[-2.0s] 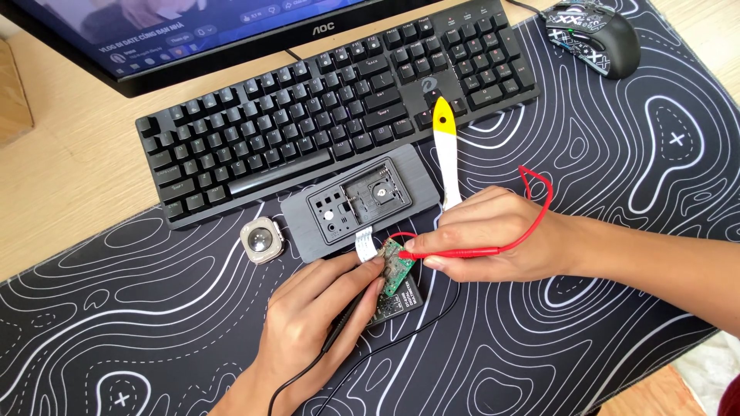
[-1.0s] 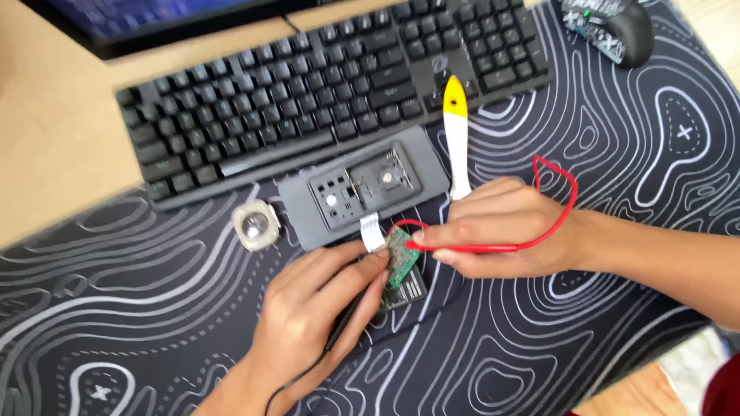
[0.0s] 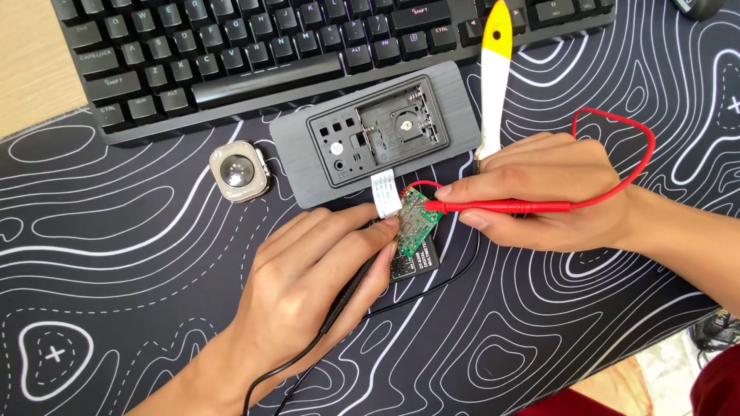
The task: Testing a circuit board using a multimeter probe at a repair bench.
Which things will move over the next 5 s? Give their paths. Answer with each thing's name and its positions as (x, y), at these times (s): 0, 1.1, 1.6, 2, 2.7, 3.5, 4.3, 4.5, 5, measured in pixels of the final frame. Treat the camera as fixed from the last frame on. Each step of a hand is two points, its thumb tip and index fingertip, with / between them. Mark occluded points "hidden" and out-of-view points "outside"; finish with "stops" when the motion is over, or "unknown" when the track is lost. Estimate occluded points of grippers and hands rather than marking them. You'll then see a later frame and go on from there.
red multimeter probe: (498, 207) (479, 211) (481, 202) (482, 191) (470, 173) (480, 165) (491, 213) stops
black multimeter probe: (348, 292) (347, 289) (344, 290) (340, 294) (331, 286) (319, 287) (298, 326) (297, 327) (292, 329)
small green circuit board: (415, 222) (413, 224) (414, 224) (412, 223) (407, 230) stops
left hand: (393, 247)/(393, 235) (391, 255)/(389, 238) (391, 255)/(389, 235) (387, 252)/(386, 237) (380, 254)/(379, 239) (366, 255)/(375, 238) (362, 252)/(370, 241) (366, 256)/(369, 238) (370, 250)/(364, 240)
right hand: (462, 219)/(442, 192) (448, 227)/(426, 198) (452, 225)/(426, 194) (451, 215)/(433, 194) (444, 190)/(429, 186) (452, 181)/(442, 177) (460, 238)/(438, 208) (463, 240)/(438, 204) (466, 242)/(435, 205)

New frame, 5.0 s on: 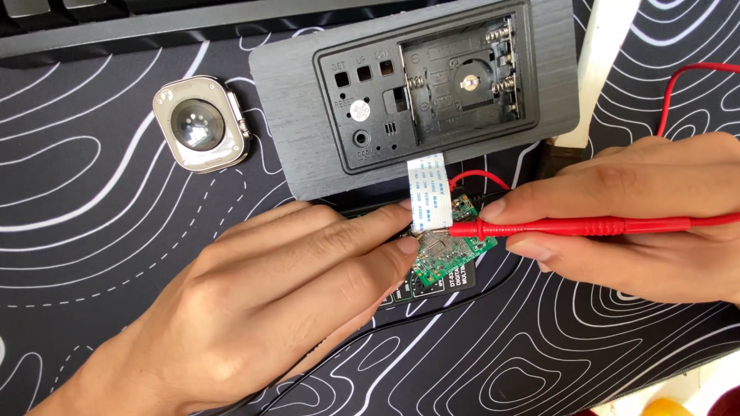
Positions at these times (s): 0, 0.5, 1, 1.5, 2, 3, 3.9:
red multimeter probe: (569, 228) (587, 208) (589, 196) (588, 189) (588, 188) (585, 187) (580, 178)
left hand: (399, 263)/(393, 250) (401, 260)/(388, 254) (404, 260)/(387, 257) (401, 259)/(385, 257) (404, 261)/(387, 258) (398, 262)/(385, 258) (401, 261)/(380, 264)
right hand: (521, 253)/(489, 200) (539, 232)/(501, 200) (547, 205)/(502, 193) (538, 197)/(503, 182) (535, 190)/(498, 184) (531, 192)/(495, 188) (523, 190)/(497, 187)

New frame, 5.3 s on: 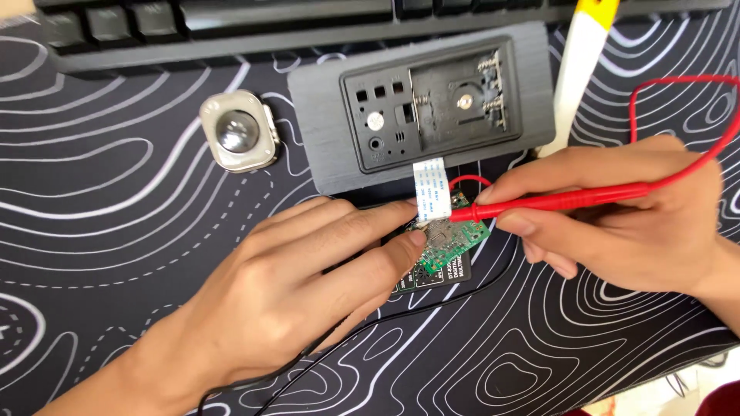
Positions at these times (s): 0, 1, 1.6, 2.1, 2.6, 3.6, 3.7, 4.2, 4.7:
red multimeter probe: (550, 202) (541, 194) (543, 200) (547, 204) (547, 209) (557, 211) (558, 208) (557, 211) (545, 225)
black multimeter probe: (328, 332) (351, 301) (351, 308) (349, 308) (348, 309) (353, 298) stops
left hand: (398, 267)/(409, 245) (409, 270)/(422, 245) (412, 271)/(421, 248) (409, 273)/(421, 248) (412, 264)/(418, 245) (413, 262)/(430, 237) stops
right hand: (505, 212)/(490, 189) (506, 213)/(483, 182) (509, 211)/(491, 185) (509, 216)/(494, 188) (507, 220)/(496, 190) (507, 222)/(503, 193) (507, 217)/(505, 191) (506, 221)/(503, 192) (502, 236)/(494, 204)

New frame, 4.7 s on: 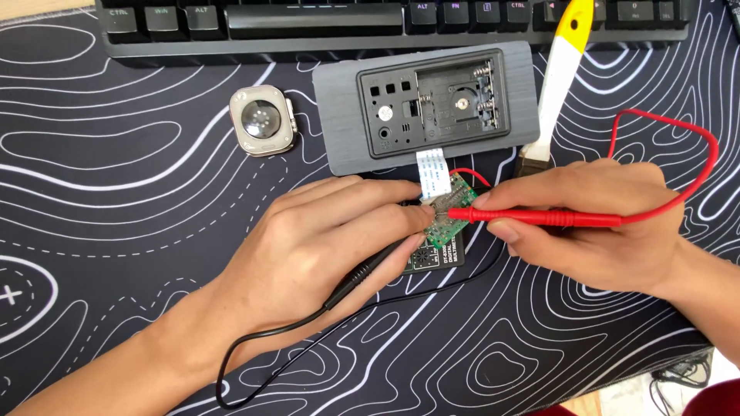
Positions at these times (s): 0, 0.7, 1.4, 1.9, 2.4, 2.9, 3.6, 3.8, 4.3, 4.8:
red multimeter probe: (534, 217) (531, 207) (535, 193) (545, 187) (545, 185) (557, 171) (545, 165) (541, 166) (547, 159) (533, 164)
right hand: (496, 227)/(489, 199) (497, 218)/(484, 193) (500, 203)/(488, 184) (508, 195)/(498, 177) (506, 194)/(493, 176) (517, 176)/(508, 163) (509, 174)/(497, 168) (506, 175)/(495, 169) (513, 171)/(500, 164) (505, 178)/(488, 172)

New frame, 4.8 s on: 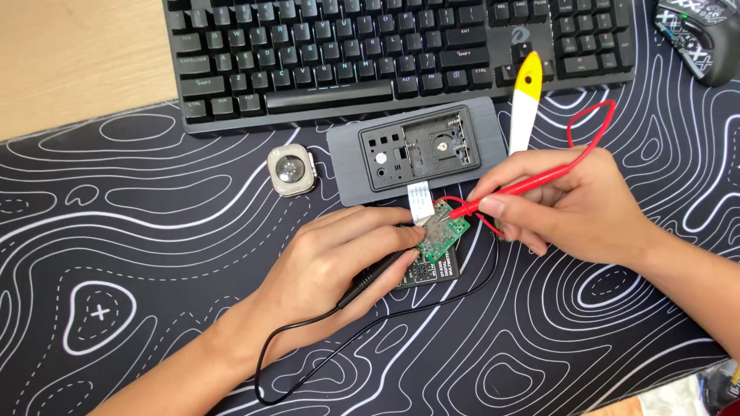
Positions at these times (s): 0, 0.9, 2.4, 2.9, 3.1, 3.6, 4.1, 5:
right hand: (487, 204)/(473, 200) (484, 209)/(468, 201) (501, 220)/(480, 195) (496, 221)/(474, 196) (498, 213)/(479, 193) (496, 222)/(473, 199) stops

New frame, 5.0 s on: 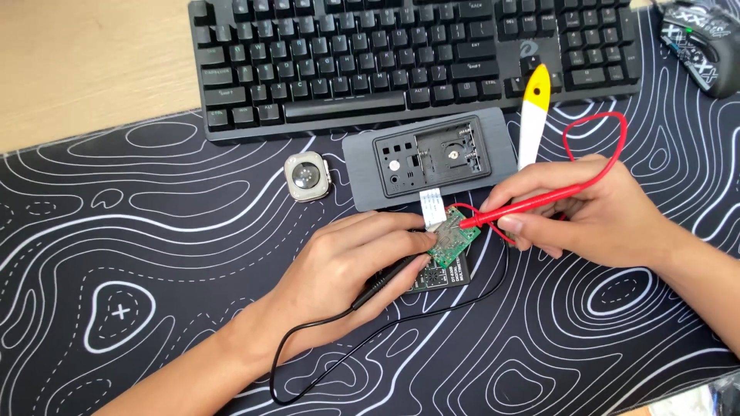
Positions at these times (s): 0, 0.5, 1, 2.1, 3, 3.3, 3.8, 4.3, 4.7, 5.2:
black multimeter probe: (382, 280) (381, 282) (381, 283) (393, 281) (398, 284) (397, 286) stops
left hand: (424, 261)/(433, 244) (425, 260)/(434, 246) (424, 260)/(433, 246) (434, 256)/(441, 242) stops

